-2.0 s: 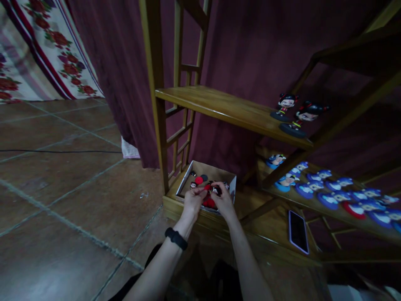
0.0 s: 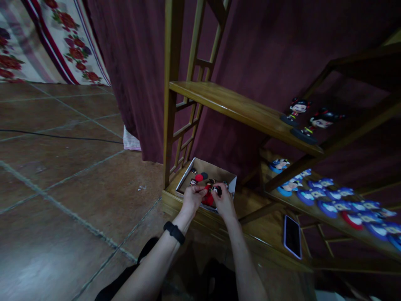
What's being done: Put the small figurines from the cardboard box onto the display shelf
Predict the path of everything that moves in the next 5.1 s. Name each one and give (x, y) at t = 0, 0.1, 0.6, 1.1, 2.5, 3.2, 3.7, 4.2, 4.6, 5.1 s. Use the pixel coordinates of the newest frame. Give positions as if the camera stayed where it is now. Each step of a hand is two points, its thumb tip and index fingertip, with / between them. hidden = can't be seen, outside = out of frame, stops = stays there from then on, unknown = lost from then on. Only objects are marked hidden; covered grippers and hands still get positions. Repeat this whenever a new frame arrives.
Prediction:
small black-haired doll figurine: (216, 191) (216, 190) (214, 192) (213, 193) (209, 187) (209, 186) (210, 187) (211, 184) (214, 186) (222, 190)
round red figurine base: (207, 188) (208, 188) (208, 188) (206, 190) (208, 195) (209, 195) (209, 195) (213, 191) (217, 187) (222, 181)
left hand: (211, 190)/(208, 190) (210, 190)/(208, 190) (208, 191)/(207, 191) (207, 192)/(208, 191) (208, 191)/(205, 188) (208, 191)/(206, 189) (209, 192)/(206, 190) (211, 188)/(208, 184) (213, 190)/(210, 187) (218, 190)/(218, 188)
right hand: (214, 192)/(214, 186) (214, 192)/(213, 187) (213, 194)/(212, 187) (212, 194)/(211, 188) (211, 191)/(209, 188) (212, 189)/(211, 188) (212, 191)/(211, 190) (214, 189)/(215, 185) (216, 188)/(215, 188) (224, 189)/(223, 188)

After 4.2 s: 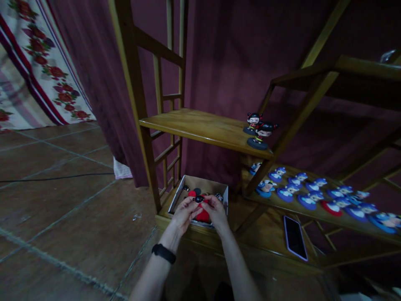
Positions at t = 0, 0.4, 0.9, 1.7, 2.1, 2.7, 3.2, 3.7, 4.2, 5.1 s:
small black-haired doll figurine: (199, 200) (202, 201) (208, 204) (198, 201) (200, 201) (203, 201) stops
round red figurine base: (202, 206) (204, 201) (207, 195) hidden hidden (202, 208) (200, 211) stops
left hand: (199, 203)/(197, 200) (202, 205)/(200, 203) (205, 204)/(204, 202) (200, 205)/(198, 198) (203, 204)/(202, 197) (201, 206)/(200, 202) (201, 208)/(198, 206) (202, 209)/(199, 207) (201, 211)/(198, 209) (204, 220)/(202, 204)
right hand: (202, 204)/(203, 200) (204, 203)/(204, 202) (210, 203)/(209, 201) (202, 205)/(201, 200) (201, 209)/(201, 200) (205, 208)/(206, 200) (202, 211)/(202, 205) (203, 209)/(203, 200) (203, 210)/(202, 205) (208, 215)/(203, 205)

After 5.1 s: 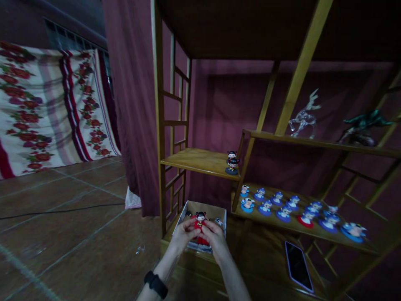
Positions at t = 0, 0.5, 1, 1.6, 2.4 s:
small black-haired doll figurine: (200, 219) (194, 215) (187, 221) (182, 211) (176, 184)
round red figurine base: (199, 227) (194, 224) (184, 234) (177, 223) (171, 193)
left hand: (201, 231)/(200, 221) (198, 233)/(198, 218) (189, 244)/(188, 221) (184, 234)/(181, 206) (177, 201)/(173, 180)
right hand: (203, 227)/(201, 221) (202, 228)/(201, 218) (192, 239)/(195, 224) (177, 224)/(182, 216) (169, 196)/(180, 175)

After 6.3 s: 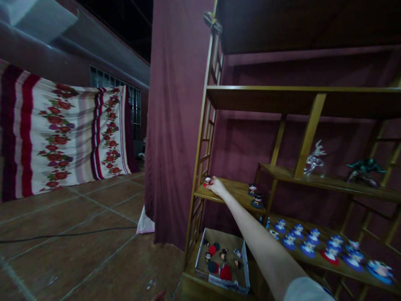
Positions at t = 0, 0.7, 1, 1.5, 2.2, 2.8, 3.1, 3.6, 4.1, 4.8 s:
round dark gray figurine base: (212, 267) (212, 267) (212, 267) (212, 267) (212, 267) (212, 267) (212, 267) (212, 267) (223, 251) (197, 248)
right hand: (206, 187)/(208, 182) (206, 186)/(208, 182) (215, 187)/(216, 177) (225, 267)/(221, 258) (236, 252)/(234, 251) (238, 234)/(235, 232) (238, 251)/(234, 248) (213, 268)/(211, 257) (222, 253)/(221, 238) (237, 249)/(234, 248)

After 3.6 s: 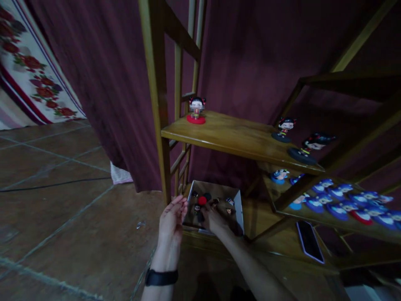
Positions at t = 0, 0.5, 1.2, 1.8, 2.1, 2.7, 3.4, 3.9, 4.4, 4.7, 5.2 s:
round dark gray figurine base: (200, 217) (215, 209) (181, 208) (178, 206) (187, 208) (214, 217) (216, 219) (213, 217) stops
small black-haired doll figurine: (197, 210) (197, 210) (197, 210) (197, 210) (206, 211) (228, 215) (226, 217) (225, 217) (221, 217) (206, 207) (211, 207)
right hand: (202, 225)/(199, 213) (216, 218)/(213, 199) (232, 205)/(228, 203) (196, 213)/(197, 204) unknown

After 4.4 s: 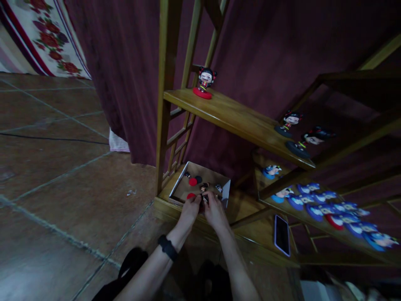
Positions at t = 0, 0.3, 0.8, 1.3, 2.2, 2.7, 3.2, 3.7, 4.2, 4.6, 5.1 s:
round dark gray figurine base: (197, 196) (196, 195) (199, 197) (201, 199) (199, 198) (200, 199) (205, 215) (223, 268) outside (246, 300) (236, 256)
small black-haired doll figurine: (206, 198) (194, 188) (202, 189) (205, 191) (203, 191) (205, 192) (213, 213) outside hidden hidden hidden
right hand: (206, 203)/(201, 195) (206, 196)/(207, 186) (201, 196)/(199, 195) (203, 194)/(201, 194) (204, 195)/(201, 194) (203, 196)/(201, 196) (214, 212)/(210, 200) (238, 278)/(224, 245) outside/(255, 268) outside/(249, 264) (292, 284)/(253, 226)

